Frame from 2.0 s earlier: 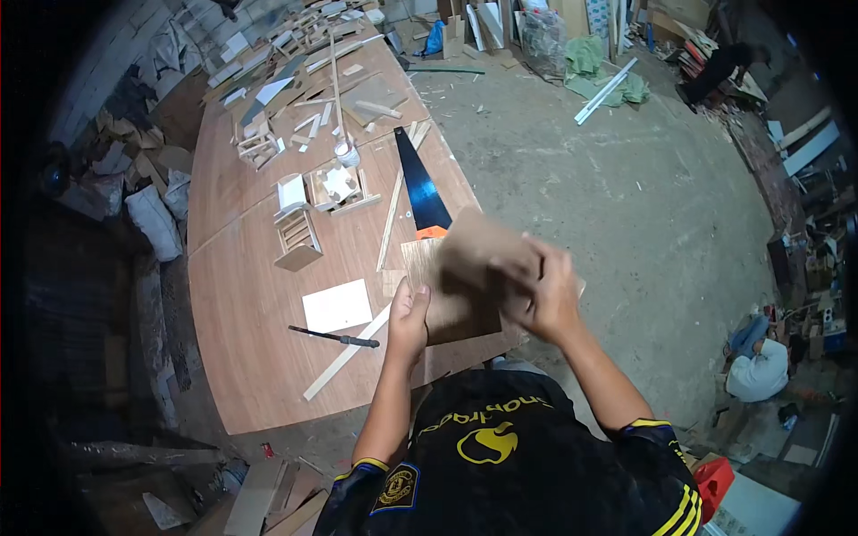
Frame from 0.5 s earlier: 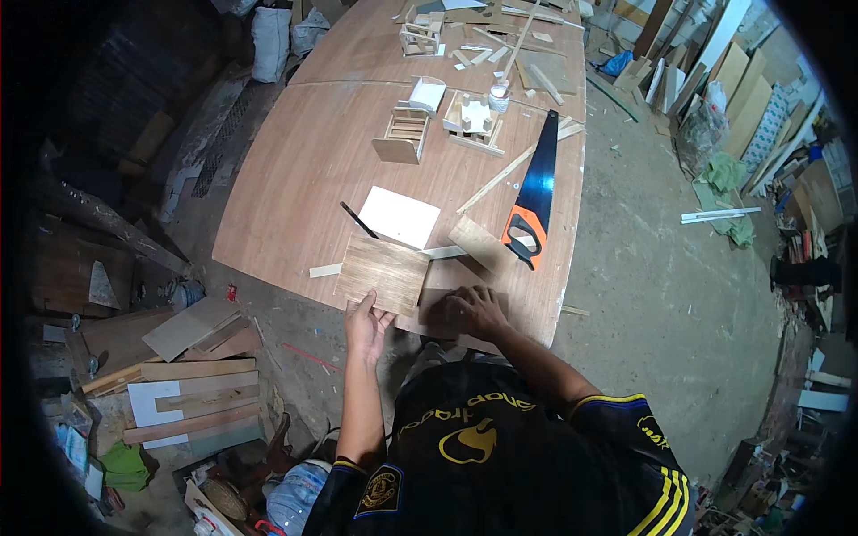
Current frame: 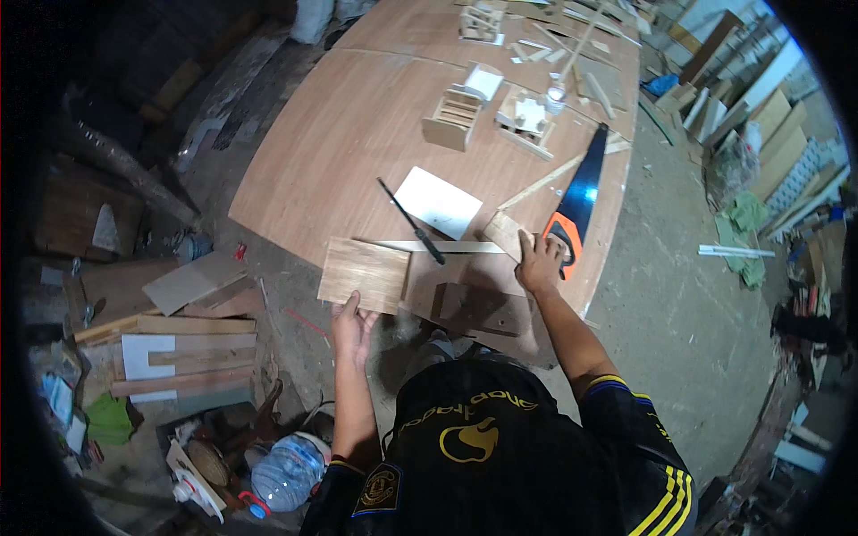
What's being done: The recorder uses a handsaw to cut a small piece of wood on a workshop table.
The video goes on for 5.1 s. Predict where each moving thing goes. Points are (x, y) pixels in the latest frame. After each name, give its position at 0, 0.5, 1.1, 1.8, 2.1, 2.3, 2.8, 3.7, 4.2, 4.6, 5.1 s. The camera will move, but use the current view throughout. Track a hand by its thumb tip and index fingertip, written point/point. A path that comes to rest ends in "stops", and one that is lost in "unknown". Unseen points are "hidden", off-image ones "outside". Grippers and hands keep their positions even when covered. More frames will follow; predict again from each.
square plywood panel: (363, 275) (354, 279) (458, 296) (406, 280) (407, 276) (407, 276) (400, 273) (391, 265) (406, 232) (462, 188) (494, 189)
long pale wooden strip: (453, 247) (424, 236) (431, 220) (393, 211) (386, 215) (375, 212) (360, 210) (321, 94) (392, 141) (485, 259) (536, 295)
light rectangular plywood piece: (508, 234) (500, 204) (500, 204) (500, 204) (500, 204) (500, 204) (500, 204) (500, 204) (500, 204) hidden hidden
left hand: (355, 291)/(353, 283) (345, 294)/(345, 287) (434, 294)/(442, 284) (388, 285)/(394, 274) (386, 283)/(390, 276) (387, 281)/(389, 276) (381, 280)/(383, 275) (371, 274)/(372, 268) (391, 249)/(393, 241) (423, 204)/(445, 193) (453, 199)/(475, 192)
right hand: (525, 261)/(526, 230) (486, 249)/(483, 230) (486, 253)/(487, 237) (457, 240)/(451, 225) (449, 242)/(442, 234) (440, 240)/(437, 229) (424, 233)/(428, 234) (416, 168)/(415, 176) (526, 264)/(506, 277) (550, 339)/(547, 359) (584, 352)/(581, 374)

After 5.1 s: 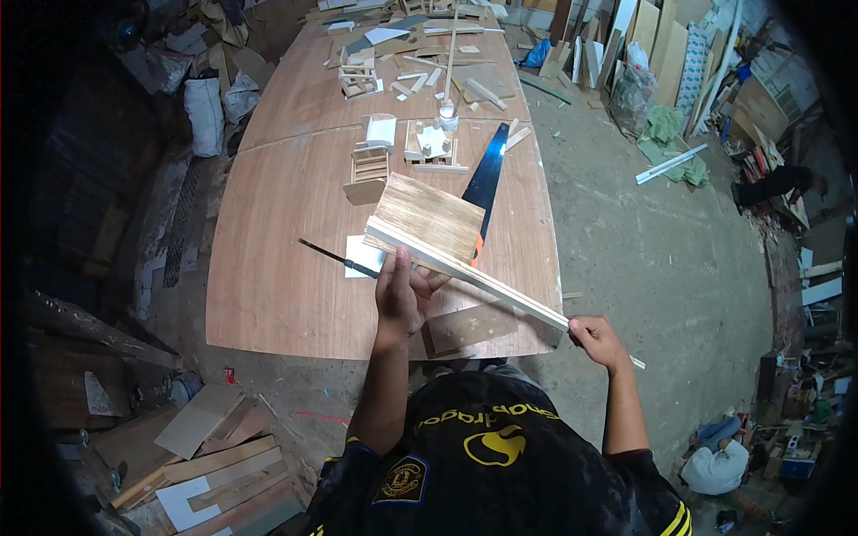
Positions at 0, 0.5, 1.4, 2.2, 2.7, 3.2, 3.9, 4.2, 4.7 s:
square plywood panel: (425, 222) (443, 213) (418, 220) (464, 234) (465, 229) (460, 231) (435, 263) (407, 305) (416, 310)
long pale wooden strip: (493, 288) (501, 284) (509, 285) (534, 289) (533, 290) (531, 293) (525, 283) (546, 253) (529, 269)
left hand: (394, 247)/(411, 233) (396, 247)/(412, 224) (399, 243)/(428, 218) (386, 248)/(429, 234) (411, 244)/(433, 229) (415, 245)/(426, 234) (386, 264)/(402, 250) (373, 304)/(382, 300) (389, 321)/(394, 318)
right hand: (571, 320)/(580, 339) (581, 315)/(592, 336) (587, 315)/(595, 336) (598, 318)/(606, 335) (595, 323)/(600, 319) (594, 325)/(597, 315) (585, 325)/(586, 316) (594, 316)/(598, 317) (581, 320)/(585, 319)

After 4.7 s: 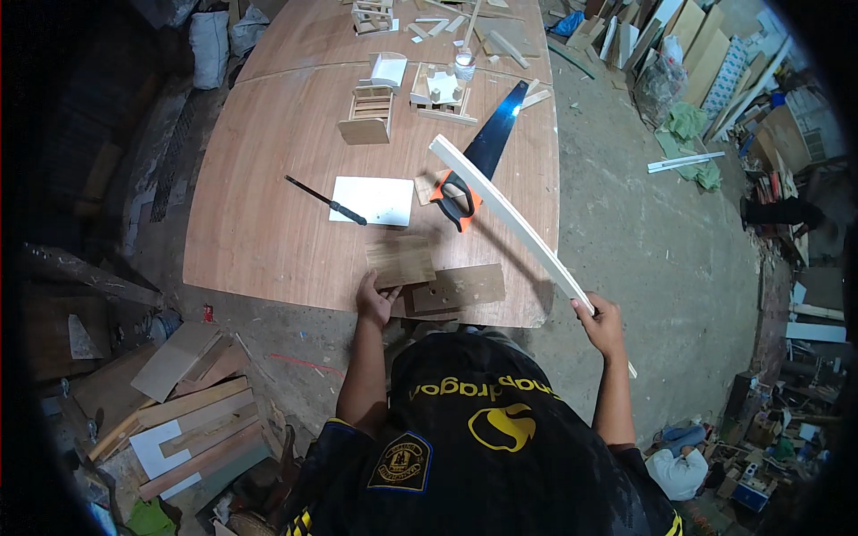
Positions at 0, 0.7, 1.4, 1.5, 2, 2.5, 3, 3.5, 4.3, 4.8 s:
square plywood panel: (401, 261) (353, 265) stops
long pale wooden strip: (528, 237) (533, 231) (534, 276) (539, 281) (562, 286) (562, 281) (561, 278) (548, 261) (528, 252) (527, 254)
light rectangular plywood piece: (429, 188) (429, 188) (429, 190) (434, 188) (449, 189) (462, 182) (447, 195) (445, 241) (472, 196) (469, 187)
orange-handled handsaw: (481, 157) (481, 157) (481, 157) (481, 157) (493, 152) (512, 152) stops
left hand: (371, 270)/(377, 267) (333, 271)/(326, 268) (439, 233)/(422, 194) (442, 230)/(428, 189) (457, 217)/(446, 189) (459, 208)/(446, 170) (451, 196)/(450, 198) (445, 245)/(438, 231) (479, 203)/(473, 185) (480, 188)/(465, 173)
right hand: (575, 302)/(578, 301) (574, 297)/(579, 297) (554, 328)/(564, 315) (556, 337)/(566, 325) (568, 343)/(580, 332) (569, 340)/(581, 329) (570, 335)/(580, 323) (573, 320)/(581, 306) (564, 334)/(559, 327) (563, 335)/(558, 325)

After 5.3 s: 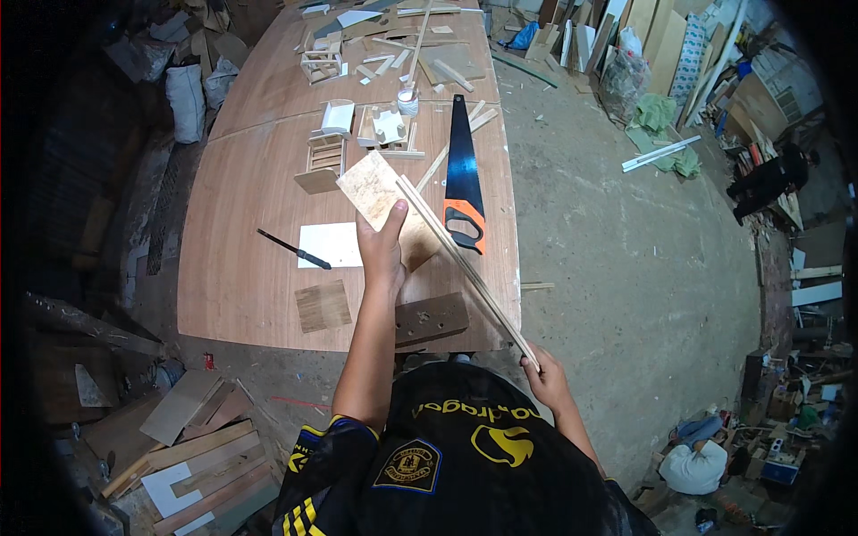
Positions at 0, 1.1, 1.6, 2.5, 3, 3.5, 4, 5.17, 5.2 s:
long pale wooden strip: (476, 279) (469, 279) (454, 280) (455, 283) (454, 288) (455, 287) (458, 288) (462, 269) (462, 269)
light rectangular plywood piece: (387, 209) (379, 209) (357, 214) (369, 219) (372, 226) (374, 225) (391, 225) (411, 232) (411, 233)
left hand: (402, 203)/(384, 190) (400, 208)/(371, 196) (375, 214)/(346, 198) (384, 215)/(357, 205) (388, 220)/(359, 210) (391, 221)/(362, 209) (413, 227)/(388, 211) (437, 242)/(412, 214) (436, 241)/(411, 213)
right hand: (526, 359)/(524, 342) (522, 357)/(521, 336) (520, 360)/(520, 333) (515, 358)/(513, 334) (510, 361)/(509, 338) (508, 364)/(508, 340) (493, 358)/(491, 333) (472, 306)/(472, 271) (472, 305)/(472, 270)

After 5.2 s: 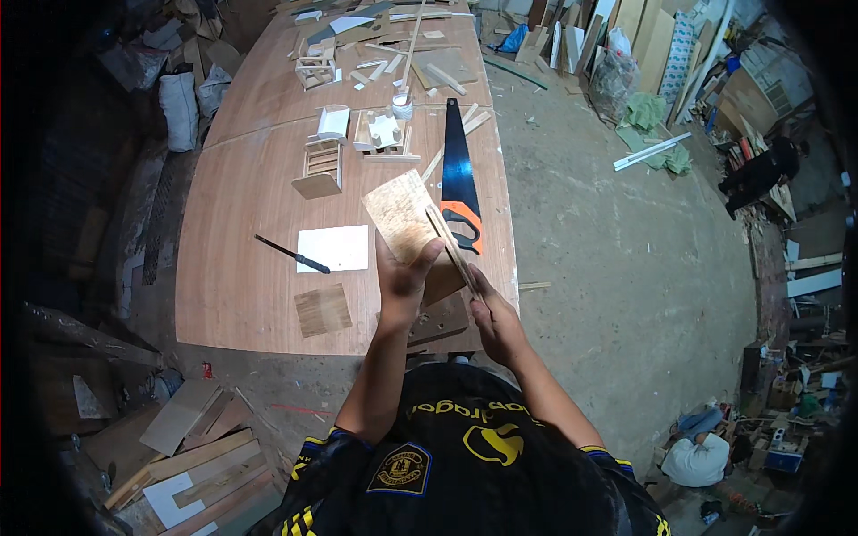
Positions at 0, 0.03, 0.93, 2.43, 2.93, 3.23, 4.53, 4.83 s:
long pale wooden strip: (464, 268) (464, 268) (470, 282) (513, 306) (545, 266) (540, 239) (519, 274) (410, 268)
light rectangular plywood piece: (414, 233) (414, 233) (408, 233) (347, 241) (377, 239) (394, 238) (324, 255) (284, 311)
left hand: (441, 241)/(414, 215) (440, 240)/(413, 215) (434, 238)/(412, 216) (374, 278)/(361, 224) (364, 232)/(362, 210) (384, 232)/(374, 209) (315, 250)/(307, 235) (273, 313)/(265, 299)
right hand: (476, 304)/(473, 270) (476, 304)/(474, 270) (475, 308)/(474, 276) (455, 343)/(471, 302) (483, 317)/(491, 283) (479, 290)/(482, 280) (458, 264)/(465, 251) (390, 271)/(387, 254)

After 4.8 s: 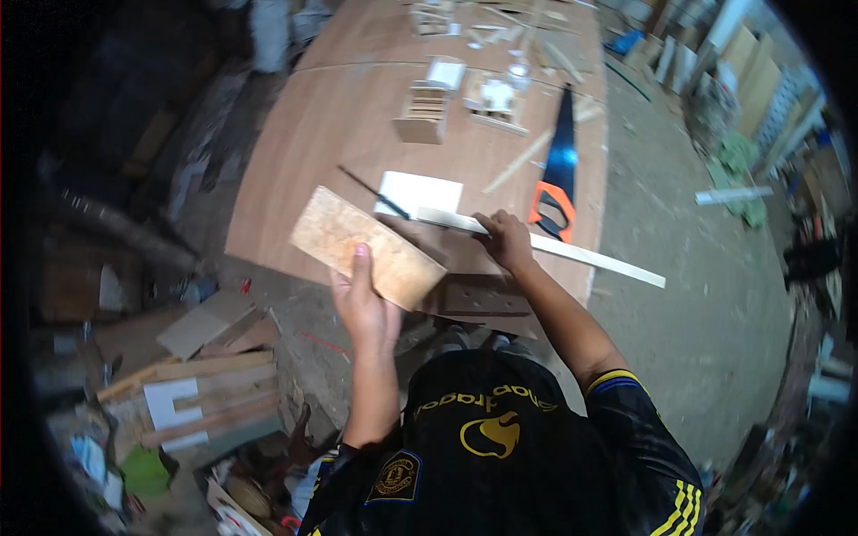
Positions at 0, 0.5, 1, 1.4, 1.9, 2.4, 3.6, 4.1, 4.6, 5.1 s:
brown sanding block: (480, 295) (480, 295) (497, 271) (455, 174) (430, 186) (511, 227) (489, 289) stops
long pale wooden strip: (543, 244) (406, 220) (515, 182) (515, 182) (515, 182) (515, 182) (498, 226) (544, 150) (585, 211) (584, 297)
light rectangular plywood piece: (367, 248) (299, 276) (329, 218) (376, 244) (356, 242) (375, 218) (354, 240) (393, 192) (493, 153) (470, 172)
left hand: (357, 247)/(348, 230) (297, 278)/(291, 258) (327, 227)/(315, 203) (404, 230)/(412, 220) (382, 232)/(376, 217) (364, 218)/(359, 191) (354, 239)/(355, 213) (401, 190)/(385, 170) (504, 153)/(491, 127) (472, 172)/(467, 143)
right hand: (475, 235)/(476, 218) (433, 245)/(431, 221) (481, 291)/(495, 258) (432, 208)/(457, 141) (410, 216)/(427, 158) (496, 201)/(516, 173) (496, 235)/(489, 220) (570, 251)/(575, 219) (591, 320)/(587, 289) (540, 266)/(542, 244)

